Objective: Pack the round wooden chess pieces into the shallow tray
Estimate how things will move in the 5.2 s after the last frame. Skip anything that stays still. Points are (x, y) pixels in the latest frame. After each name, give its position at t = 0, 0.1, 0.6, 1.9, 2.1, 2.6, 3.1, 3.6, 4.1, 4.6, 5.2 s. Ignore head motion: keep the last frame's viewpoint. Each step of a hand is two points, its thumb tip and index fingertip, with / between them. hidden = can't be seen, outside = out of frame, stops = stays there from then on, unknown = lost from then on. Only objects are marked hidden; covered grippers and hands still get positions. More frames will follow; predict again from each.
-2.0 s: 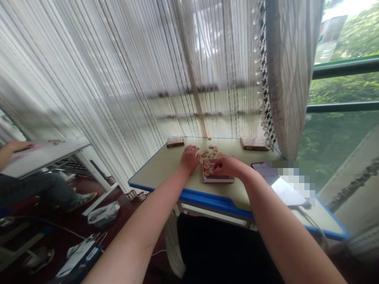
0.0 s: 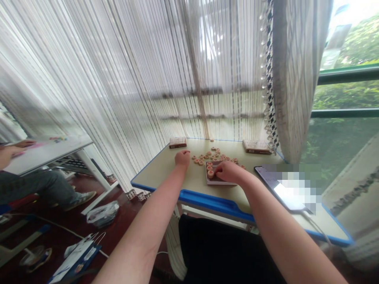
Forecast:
left hand: (188, 153)/(190, 152) (189, 153)/(190, 152) (191, 154)/(192, 152) (199, 160)/(203, 160) (200, 161)/(204, 160) (203, 161)/(205, 159) stops
right hand: (219, 174)/(214, 176) (218, 174)/(213, 176) (228, 153)/(225, 153) (224, 153)/(223, 158) (236, 156)/(233, 151) (252, 153)/(248, 148) (240, 167)/(239, 166) (219, 175)/(217, 172) (222, 177)/(219, 177) (220, 180)/(218, 178) (217, 179)/(215, 178)

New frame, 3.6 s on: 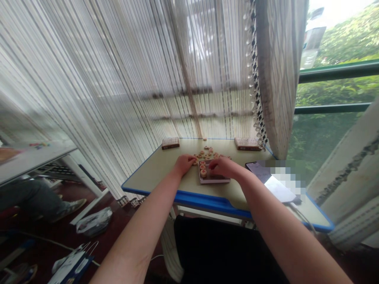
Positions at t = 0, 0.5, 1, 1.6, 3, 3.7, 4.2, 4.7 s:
left hand: (195, 160)/(197, 158) (195, 160)/(196, 158) (195, 160)/(197, 159) (197, 159)/(196, 159) (198, 156)/(199, 159) (191, 151)/(194, 156) (192, 152)/(193, 158) (194, 153)/(193, 159)
right hand: (212, 174)/(210, 171) (214, 175)/(212, 176) (213, 179)/(211, 177) (209, 178)/(208, 178) (227, 163)/(228, 161) (223, 157)/(220, 158) (225, 157)/(226, 156) (222, 156)/(223, 153)

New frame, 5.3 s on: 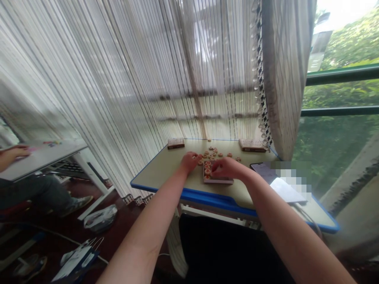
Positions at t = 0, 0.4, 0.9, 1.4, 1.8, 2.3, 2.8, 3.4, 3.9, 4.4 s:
round wooden chess piece: (213, 168) (208, 172) (207, 172) (207, 170) (208, 169) (210, 163) (208, 163) stops
right hand: (214, 175)/(214, 174) (208, 179)/(207, 178) (208, 177)/(206, 177) (209, 175)/(207, 174) (209, 175)/(206, 174) (212, 163)/(211, 162) (211, 165)/(206, 163) (218, 168)/(213, 172) (216, 171)/(210, 174) (221, 163)/(216, 164)

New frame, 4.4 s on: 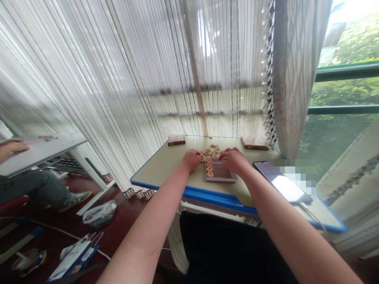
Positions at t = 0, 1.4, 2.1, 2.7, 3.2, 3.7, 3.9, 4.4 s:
round wooden chess piece: hidden hidden hidden hidden (224, 152) (225, 156) (225, 152) (217, 161)
left hand: (203, 155)/(202, 156) (197, 151)/(198, 150) (194, 152)/(195, 145) (195, 156)/(198, 148) (199, 152)/(199, 151) stops
right hand: (225, 160)/(220, 161) (216, 148)/(214, 148) (220, 147)/(218, 149) (235, 155)/(233, 154) unknown

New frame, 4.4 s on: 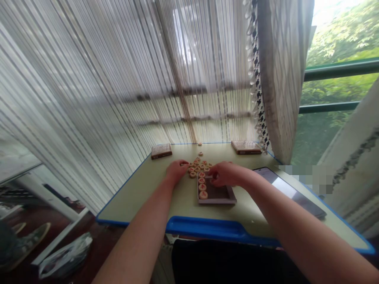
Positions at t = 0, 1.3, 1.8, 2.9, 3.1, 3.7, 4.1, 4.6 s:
round wooden chess piece: (200, 144) (200, 144) (200, 144) (200, 144) (200, 144) (199, 144) (208, 151) (209, 160)
left hand: (188, 165)/(188, 164) (190, 166)/(188, 164) (190, 166)/(188, 164) (189, 164)/(188, 164) (187, 164)/(188, 163) (177, 166)/(181, 160) stops
right hand: (214, 184)/(210, 179) (208, 177)/(210, 176) (209, 177)/(208, 176) (203, 171)/(198, 169) (206, 165)/(202, 162) (198, 146)/(196, 146) (208, 150)/(206, 149) (207, 161)/(207, 158)

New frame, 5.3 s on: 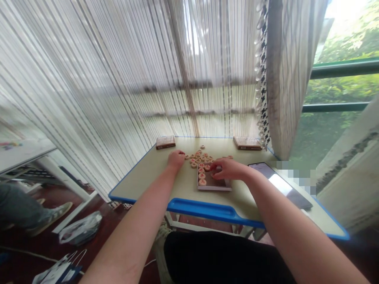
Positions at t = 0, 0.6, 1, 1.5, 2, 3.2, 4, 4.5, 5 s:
round wooden chess piece: hidden hidden hidden hidden (230, 159) (213, 170) (206, 173) stops
left hand: (183, 155)/(184, 155) (184, 155)/(185, 155) (184, 156)/(185, 155) (185, 157)/(187, 155) (188, 158)/(189, 157) (193, 159)/(192, 157) stops
right hand: (215, 175)/(211, 171) (207, 168)/(208, 165) (207, 168)/(207, 164) (238, 139)/(236, 138) (230, 161)/(231, 161) (219, 176)/(214, 173) (212, 176)/(210, 175) (210, 175)/(209, 174) (230, 162)/(226, 155)

